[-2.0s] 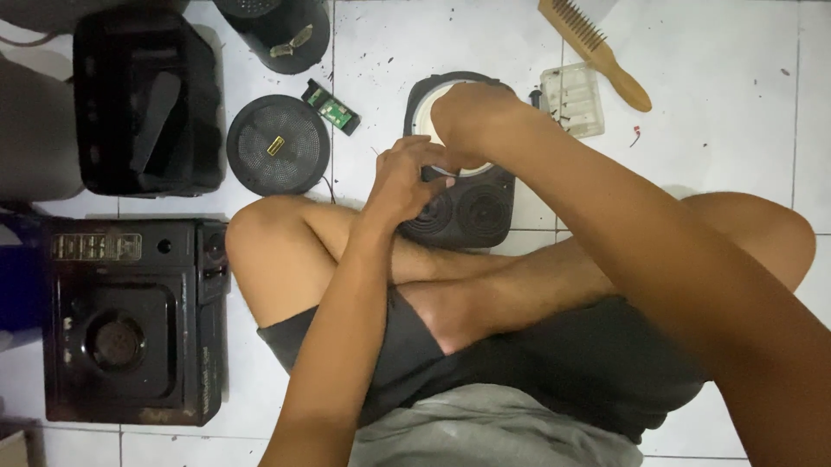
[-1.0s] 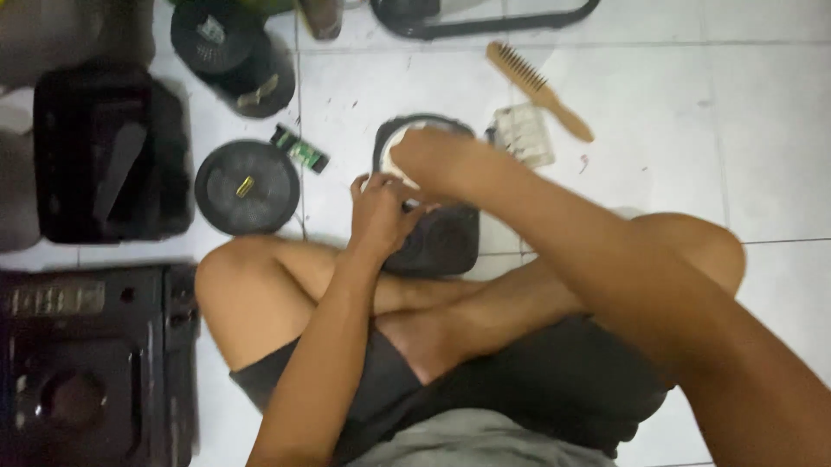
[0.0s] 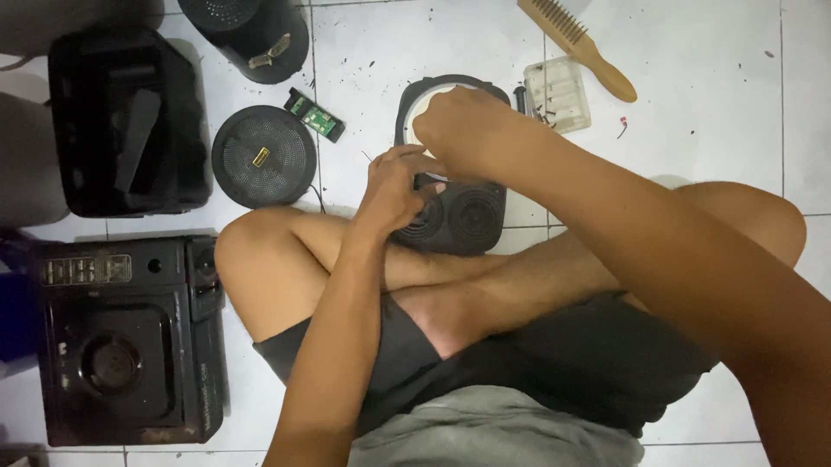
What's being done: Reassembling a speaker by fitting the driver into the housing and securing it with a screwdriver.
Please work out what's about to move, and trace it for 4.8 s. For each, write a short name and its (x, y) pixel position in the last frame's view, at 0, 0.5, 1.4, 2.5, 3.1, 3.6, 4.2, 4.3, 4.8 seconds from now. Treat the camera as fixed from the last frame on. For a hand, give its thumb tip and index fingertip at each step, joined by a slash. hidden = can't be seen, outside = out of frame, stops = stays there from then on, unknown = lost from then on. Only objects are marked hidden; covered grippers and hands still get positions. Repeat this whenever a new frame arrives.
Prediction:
right hand: (438, 152)/(446, 145) (449, 162)/(454, 155) (440, 162)/(441, 154) (460, 163)/(464, 158) (455, 157)/(463, 147) (459, 162)/(451, 150) (451, 166)/(446, 159) (451, 167)/(447, 155) (462, 150)/(478, 147)

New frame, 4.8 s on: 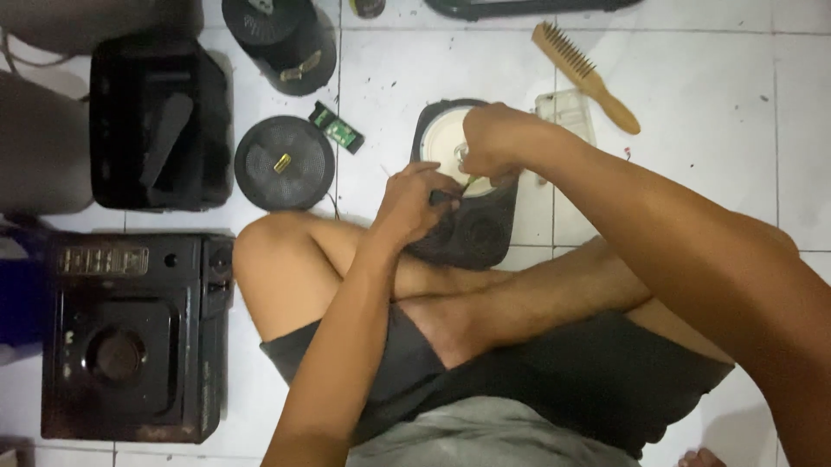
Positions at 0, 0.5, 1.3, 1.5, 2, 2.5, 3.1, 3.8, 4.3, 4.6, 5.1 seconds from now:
black speaker panel with white driver: (464, 185) (472, 177) (442, 166) (435, 155) (442, 146) (446, 146) (448, 145) (453, 145) (454, 134) stops
green-handled screwdriver: (469, 183) (543, 173) (550, 153) (562, 143) (603, 118) (584, 121) (570, 129) (557, 130) (571, 125) (526, 158) (502, 181)
left hand: (450, 201)/(457, 189) (465, 188)/(447, 155) (410, 131)/(413, 109) (426, 123)/(446, 99) (472, 138)/(501, 135) (458, 173)/(453, 133) (421, 159)/(401, 111) (441, 173)/(413, 123) (459, 209)/(424, 135) (457, 169)/(459, 174) (473, 193)/(479, 197)
right hand: (481, 168)/(495, 166) (536, 163)/(545, 164) (540, 166)/(548, 173) (559, 159)/(559, 165) (604, 139)/(611, 126) (590, 142)/(580, 133) (581, 141)/(564, 144) (563, 139)/(558, 134) (556, 142)/(552, 134) (504, 178)/(502, 168) (486, 198)/(481, 188)

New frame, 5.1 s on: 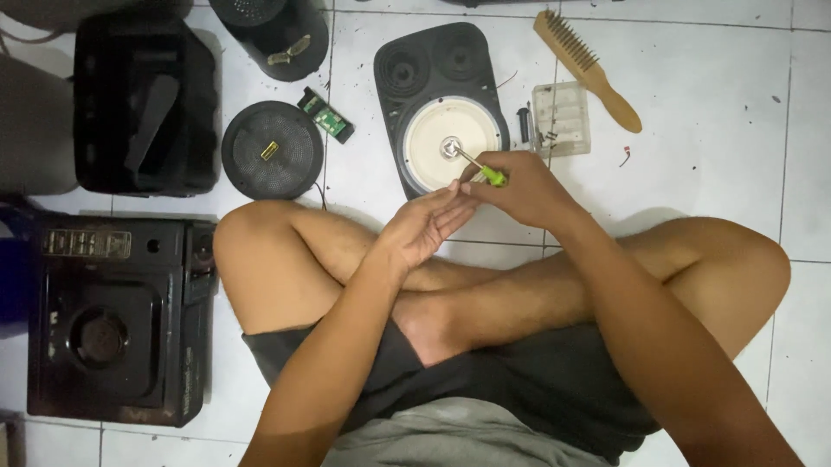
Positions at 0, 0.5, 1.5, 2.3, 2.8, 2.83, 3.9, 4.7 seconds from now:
green-handled screwdriver: (486, 170) (477, 189) (489, 192) (496, 202) (484, 198) (481, 197) (456, 190) hidden
left hand: (457, 182)/(465, 185) (436, 163)/(443, 158) (441, 173)/(448, 172) (468, 203)/(473, 198) (466, 202)/(472, 195) (466, 201)/(472, 194) (452, 196)/(458, 182) (447, 195)/(450, 191)
right hand: (469, 188)/(465, 177) (480, 198)/(470, 194) (502, 208)/(492, 194) (505, 207)/(509, 211) (499, 204)/(503, 206) (498, 204)/(501, 204) (474, 178)/(484, 182) (457, 187)/(463, 170)

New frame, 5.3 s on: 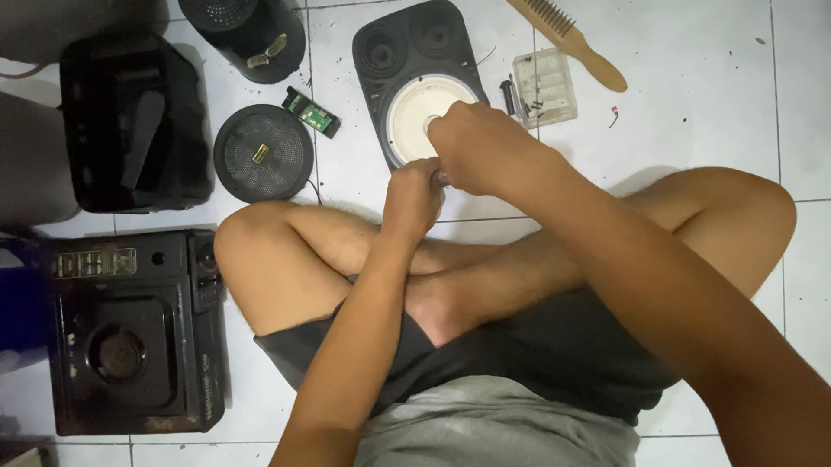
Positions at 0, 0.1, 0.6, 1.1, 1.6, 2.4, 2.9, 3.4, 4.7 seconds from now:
left hand: (441, 179)/(443, 176) (432, 175)/(438, 172) (438, 175)/(442, 166) (438, 171)/(440, 155) (446, 164)/(444, 144) (444, 176)/(447, 158) stops
right hand: (449, 160)/(458, 154) (444, 152)/(462, 157) (441, 157)/(456, 150) (441, 148)/(449, 151) (437, 143)/(464, 141) (451, 163)/(451, 147) (438, 149)/(468, 167) (461, 154)/(460, 144) (450, 167)/(449, 158)

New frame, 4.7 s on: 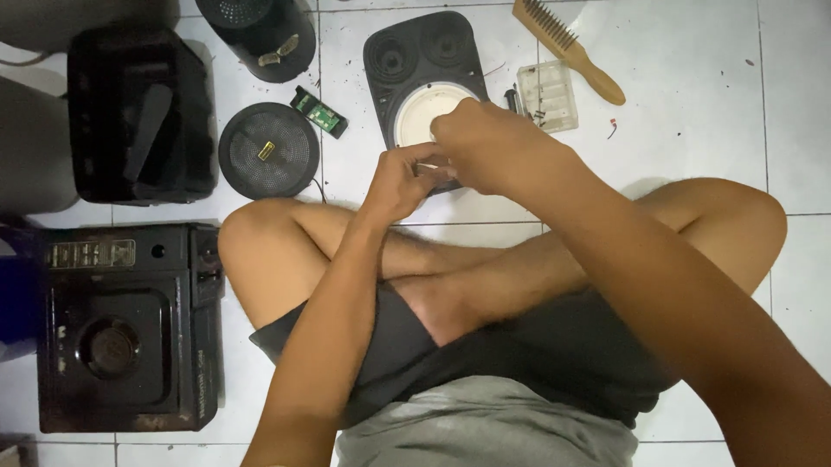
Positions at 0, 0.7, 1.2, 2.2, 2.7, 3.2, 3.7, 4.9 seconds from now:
black speaker panel with white driver: (426, 102) (428, 100) (429, 103) (430, 98) (422, 99) (427, 99) (416, 96) (432, 74)
left hand: (446, 176)/(453, 158) (453, 179)/(456, 160) (446, 178)/(441, 183) (418, 173)/(389, 183) (426, 149)/(406, 167) (423, 155)/(414, 158) (425, 158)/(402, 146) (419, 166)/(392, 129)
right hand: (462, 164)/(461, 156) (457, 166)/(465, 161) (447, 161)/(465, 160) (468, 154)/(468, 147) (484, 148)/(481, 139) (491, 146)/(493, 137) (485, 166)/(482, 144) (490, 174)/(485, 155)

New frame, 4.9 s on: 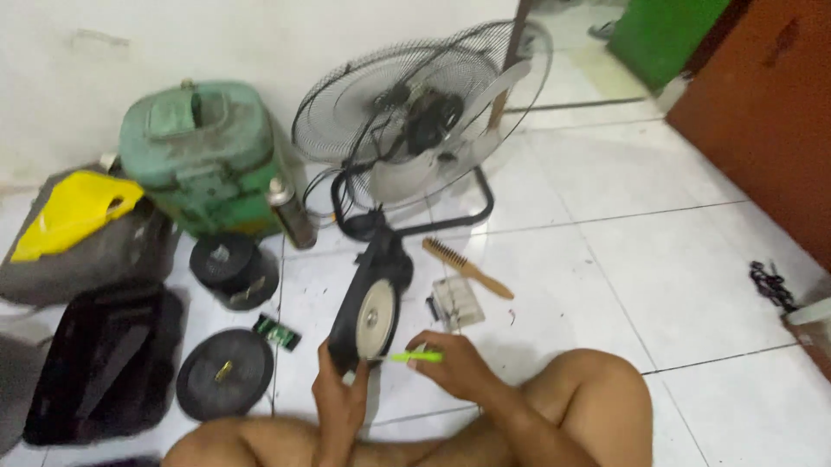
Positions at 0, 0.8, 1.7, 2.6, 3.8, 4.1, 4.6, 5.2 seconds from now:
green-handled screwdriver: (409, 357) (411, 356) (409, 360) (399, 365) (392, 365) (388, 361) (398, 365) (399, 366)
left hand: (365, 366)/(342, 339) (372, 362)/(353, 337) (374, 363)/(363, 345) (377, 360)/(359, 343) stops
right hand: (418, 366)/(413, 352) (414, 359)/(410, 346) (413, 367)/(409, 353) (398, 368)/(389, 360) (396, 371)/(385, 360) (398, 370)/(392, 357) (400, 372)/(394, 358) (400, 375)/(399, 363)

